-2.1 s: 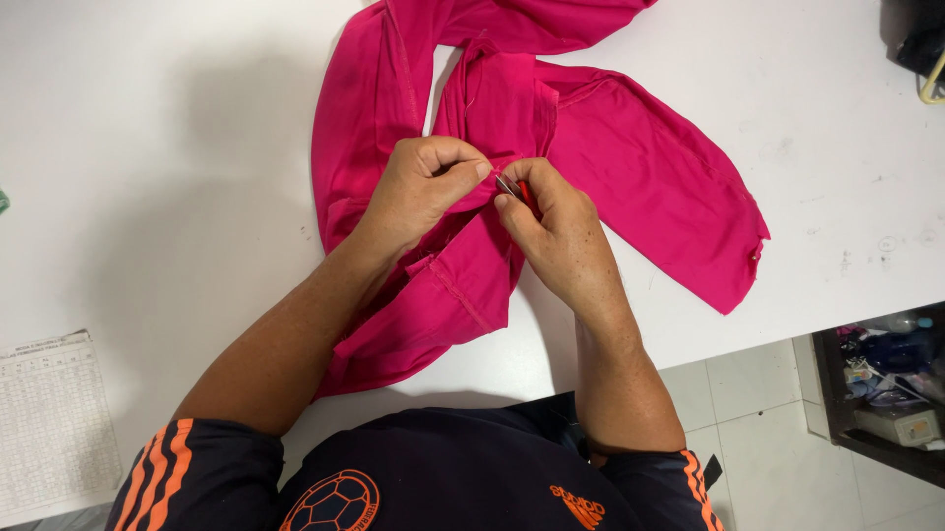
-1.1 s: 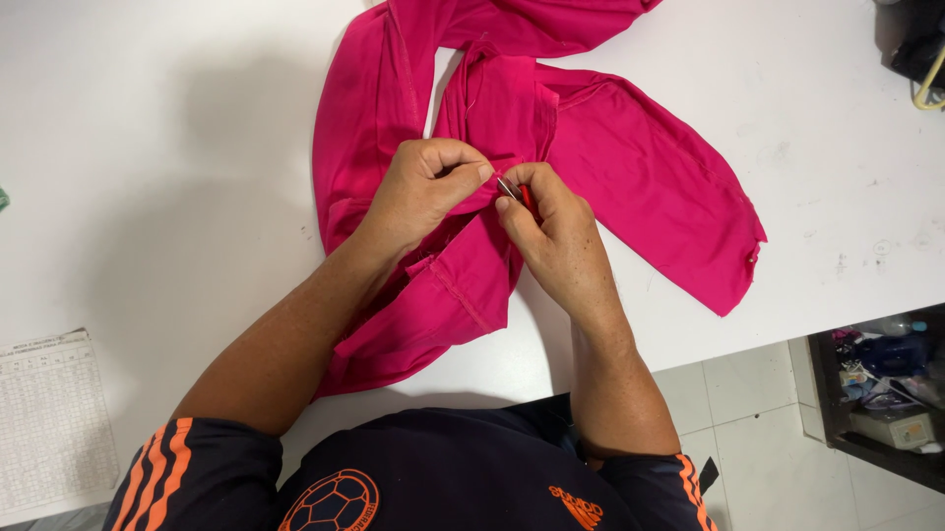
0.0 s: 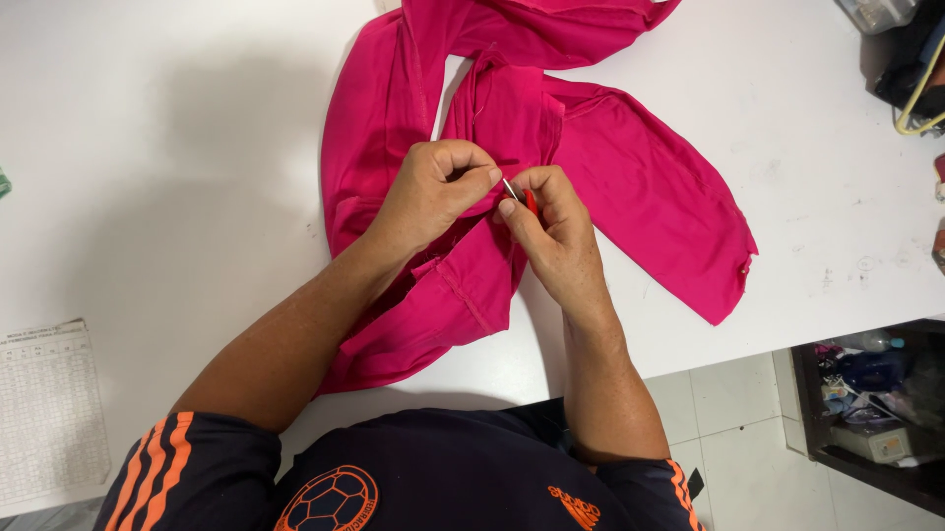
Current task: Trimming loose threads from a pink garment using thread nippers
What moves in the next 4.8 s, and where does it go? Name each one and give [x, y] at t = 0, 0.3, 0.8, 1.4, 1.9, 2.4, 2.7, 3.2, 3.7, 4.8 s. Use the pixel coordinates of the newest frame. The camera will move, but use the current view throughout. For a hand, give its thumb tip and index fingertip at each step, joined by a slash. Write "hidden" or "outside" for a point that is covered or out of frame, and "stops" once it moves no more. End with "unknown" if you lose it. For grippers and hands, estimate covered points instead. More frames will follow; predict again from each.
pink garment: [502, 133] [500, 131] [494, 129] [492, 129] [491, 126] [488, 125] [502, 113] [498, 125] stops
red thread nippers: [526, 201] [542, 195] [527, 198] [519, 204] [522, 204] [518, 202] [434, 244] [533, 203] [540, 206] [522, 198]
right hand: [507, 203]/[507, 191] [519, 198]/[520, 189] [509, 203]/[504, 196] [505, 206]/[498, 197] [505, 208]/[495, 193] [502, 209]/[494, 192] [434, 255]/[422, 227] [512, 208]/[510, 185] [519, 210]/[516, 201] [508, 204]/[500, 193]

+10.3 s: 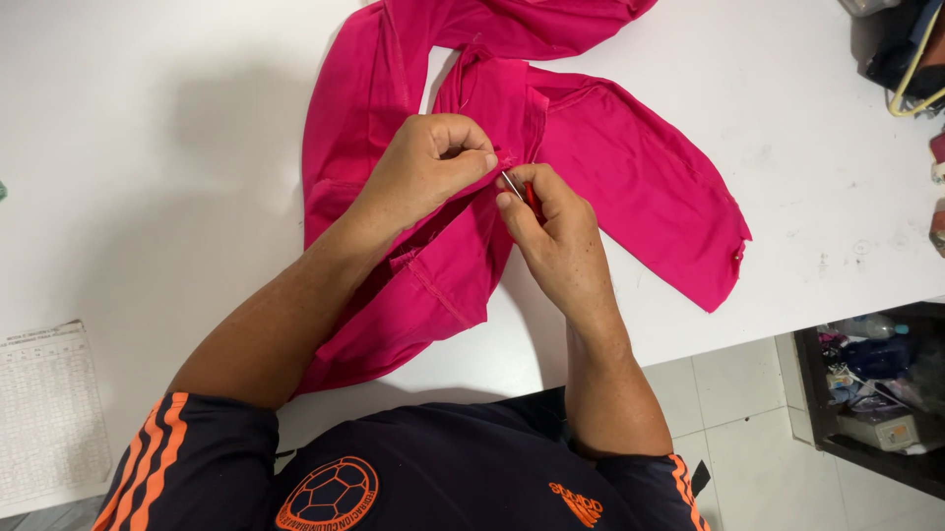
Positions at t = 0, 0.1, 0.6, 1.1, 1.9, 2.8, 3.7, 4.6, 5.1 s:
red thread nippers: [524, 195] [522, 194] [519, 190] [518, 191] [516, 193] [552, 188] [516, 194] [514, 194] [544, 178]
right hand: [502, 198]/[499, 191] [498, 197]/[496, 189] [499, 196]/[493, 186] [496, 196]/[492, 188] [492, 196]/[495, 188] [516, 188]/[520, 174] [490, 200]/[491, 190] [487, 196]/[497, 190] [513, 175]/[520, 150]

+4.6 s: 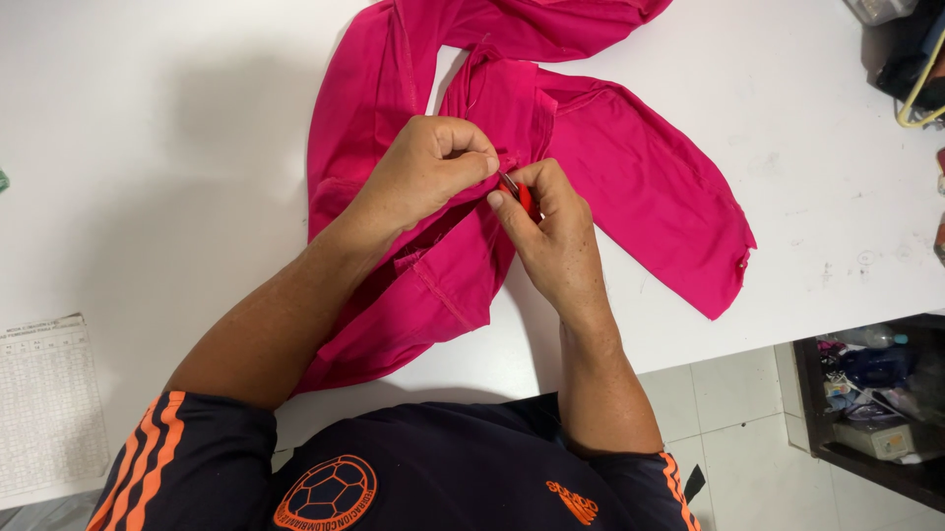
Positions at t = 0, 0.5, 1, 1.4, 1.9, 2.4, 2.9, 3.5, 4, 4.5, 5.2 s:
red thread nippers: [521, 195] [551, 180] [530, 201] [524, 197] [526, 196] [559, 187] [519, 200] stops
right hand: [495, 196]/[505, 190] [520, 176]/[528, 151] [505, 205]/[508, 193] [499, 198]/[501, 191] [499, 196]/[498, 190] [517, 186]/[517, 172] [493, 201]/[494, 190] stops

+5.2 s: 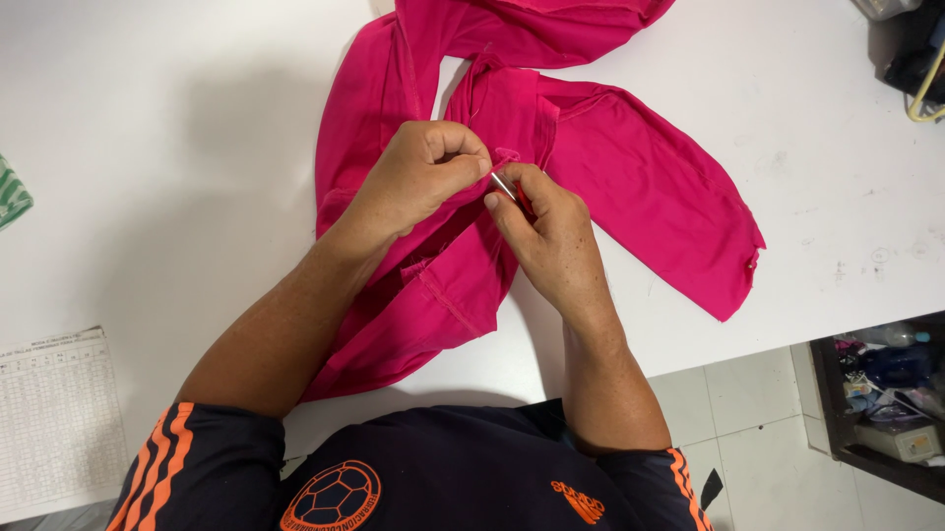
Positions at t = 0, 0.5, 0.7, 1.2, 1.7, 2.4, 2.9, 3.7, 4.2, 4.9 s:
red thread nippers: [517, 196] [517, 196] [517, 192] [517, 192] [516, 188] [544, 173] [552, 166] [516, 193] stops
right hand: [491, 198]/[490, 189] [490, 198]/[489, 191] [490, 197]/[491, 191] [488, 196]/[499, 195] [488, 193]/[499, 191] [496, 172]/[497, 157] [519, 156]/[519, 154] [494, 199]/[489, 185] stops

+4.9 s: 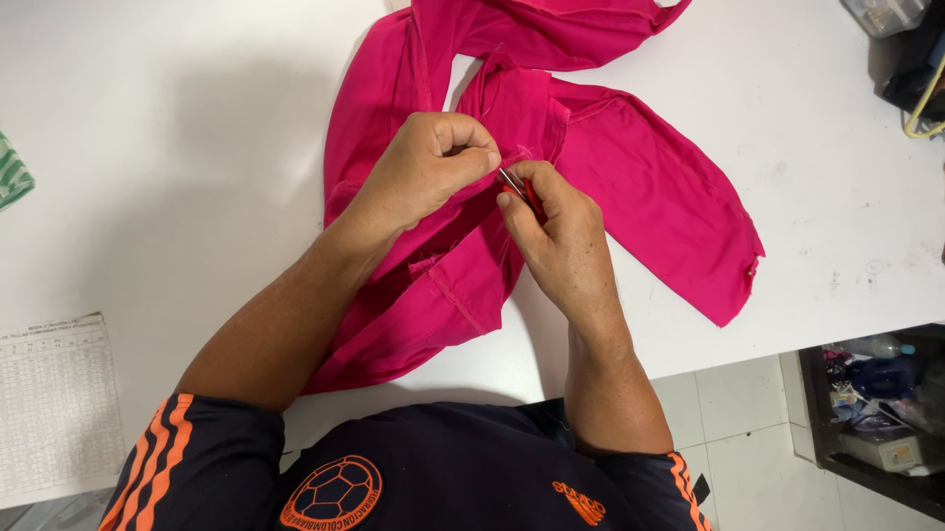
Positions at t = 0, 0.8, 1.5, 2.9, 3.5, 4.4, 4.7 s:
red thread nippers: [524, 192] [526, 191] [522, 189] [523, 185] [569, 172] [534, 192] [523, 194]
right hand: [504, 197]/[501, 186] [504, 195]/[500, 184] [499, 194]/[497, 188] [495, 189]/[499, 186] [523, 171]/[539, 139] [508, 196]/[509, 181] [499, 197]/[498, 184]

